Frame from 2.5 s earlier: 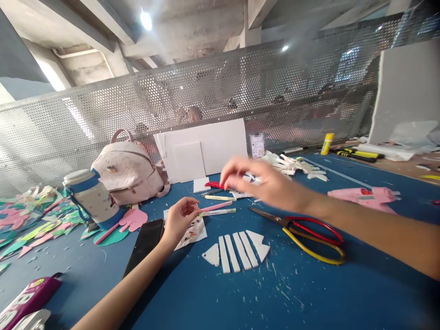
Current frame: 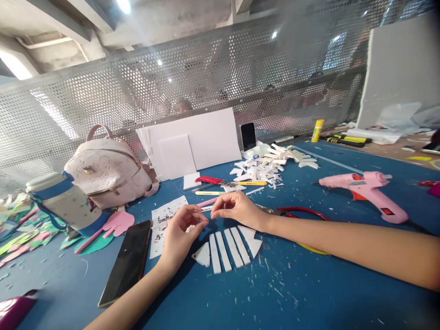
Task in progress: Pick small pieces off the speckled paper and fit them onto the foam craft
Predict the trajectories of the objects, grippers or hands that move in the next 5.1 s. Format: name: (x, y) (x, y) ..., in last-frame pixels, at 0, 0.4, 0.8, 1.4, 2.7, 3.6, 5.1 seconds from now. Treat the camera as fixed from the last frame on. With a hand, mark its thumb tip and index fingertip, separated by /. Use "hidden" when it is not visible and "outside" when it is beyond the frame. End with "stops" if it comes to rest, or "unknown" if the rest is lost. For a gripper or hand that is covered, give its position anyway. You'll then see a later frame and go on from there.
thin beading needle with thread: (210, 218) (211, 222) (211, 222) (211, 224) (210, 224) (210, 224) (217, 198)
left hand: (206, 222)/(201, 212) (206, 224)/(202, 214) (207, 225)/(203, 213) (207, 224)/(203, 213) (208, 225)/(203, 212) (207, 225)/(202, 211) (212, 231)/(219, 234)
right hand: (211, 215)/(213, 215) (211, 218)/(213, 220) (212, 219)/(213, 221) (211, 221)/(213, 222) (212, 222)/(215, 224) (212, 221)/(215, 223) (218, 195)/(220, 196)

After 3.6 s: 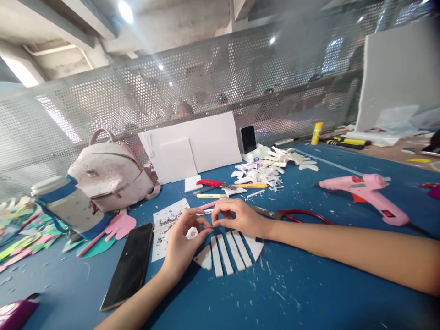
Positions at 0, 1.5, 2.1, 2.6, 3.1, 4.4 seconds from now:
thin beading needle with thread: (212, 226) (218, 201) (221, 190) (207, 225) (210, 225) (212, 214)
left hand: (209, 228)/(203, 214) (214, 234)/(221, 237) (219, 246)/(227, 246) (209, 225)/(210, 230) (209, 226)/(212, 229) (176, 214)/(178, 216)
right hand: (214, 224)/(217, 226) (219, 198)/(221, 199) (222, 187)/(224, 193) (216, 229)/(209, 228) (213, 225)/(213, 226) (216, 212)/(216, 216)

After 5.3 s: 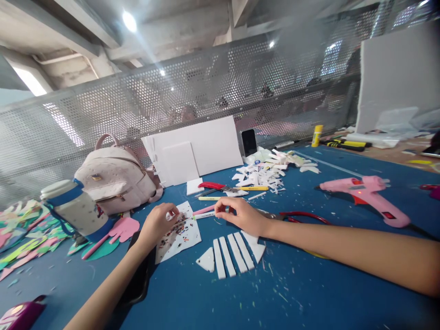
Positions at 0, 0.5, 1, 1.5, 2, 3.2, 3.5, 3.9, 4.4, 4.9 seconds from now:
thin beading needle with thread: (214, 216) (213, 219) (213, 225) stops
left hand: (175, 215)/(177, 216) (203, 223)/(203, 219) (208, 227)/(205, 222) stops
right hand: (217, 213)/(217, 215) (217, 219)/(219, 220) (220, 223)/(219, 224) stops

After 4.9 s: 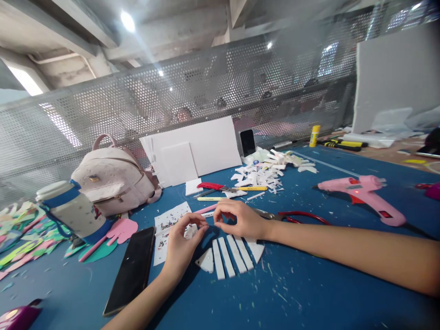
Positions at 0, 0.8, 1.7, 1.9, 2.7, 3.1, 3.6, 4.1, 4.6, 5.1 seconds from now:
thin beading needle with thread: (211, 225) (211, 225) (213, 226) (213, 227) (219, 219) (218, 209) (214, 213) (212, 227) (211, 225) (211, 220)
left hand: (205, 225)/(204, 223) (205, 225)/(204, 223) (206, 227)/(208, 229) (208, 230)/(209, 229) (214, 235)/(214, 233) (230, 261)/(233, 259) (209, 229)/(208, 225) (208, 228)/(205, 223) (201, 223)/(203, 219) (168, 222)/(169, 223)
right hand: (218, 224)/(218, 224) (218, 224)/(218, 224) (220, 224)/(218, 226) (219, 226)/(218, 227) (218, 211)/(217, 211) (220, 206)/(219, 206) (223, 212)/(217, 212) (215, 227)/(216, 227) (215, 225)/(214, 227) (217, 219)/(217, 222)

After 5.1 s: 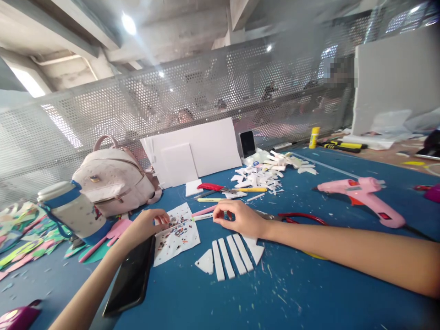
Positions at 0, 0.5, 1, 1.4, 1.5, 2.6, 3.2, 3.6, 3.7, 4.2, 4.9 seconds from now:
left hand: (169, 224)/(170, 224) (174, 223)/(173, 223) (174, 219)/(176, 221) (178, 221)/(179, 221) (178, 221)/(179, 221) (172, 219)/(175, 221) (173, 218)/(176, 221) (173, 218)/(176, 221) (173, 218)/(176, 222) (175, 219)/(177, 222) (171, 216)/(172, 218)

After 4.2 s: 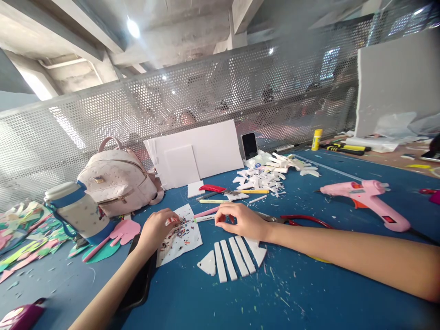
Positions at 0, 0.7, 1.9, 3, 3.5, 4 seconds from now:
left hand: (177, 220)/(179, 223) (173, 217)/(174, 219) (203, 231)/(207, 235) (204, 227)/(202, 217) stops

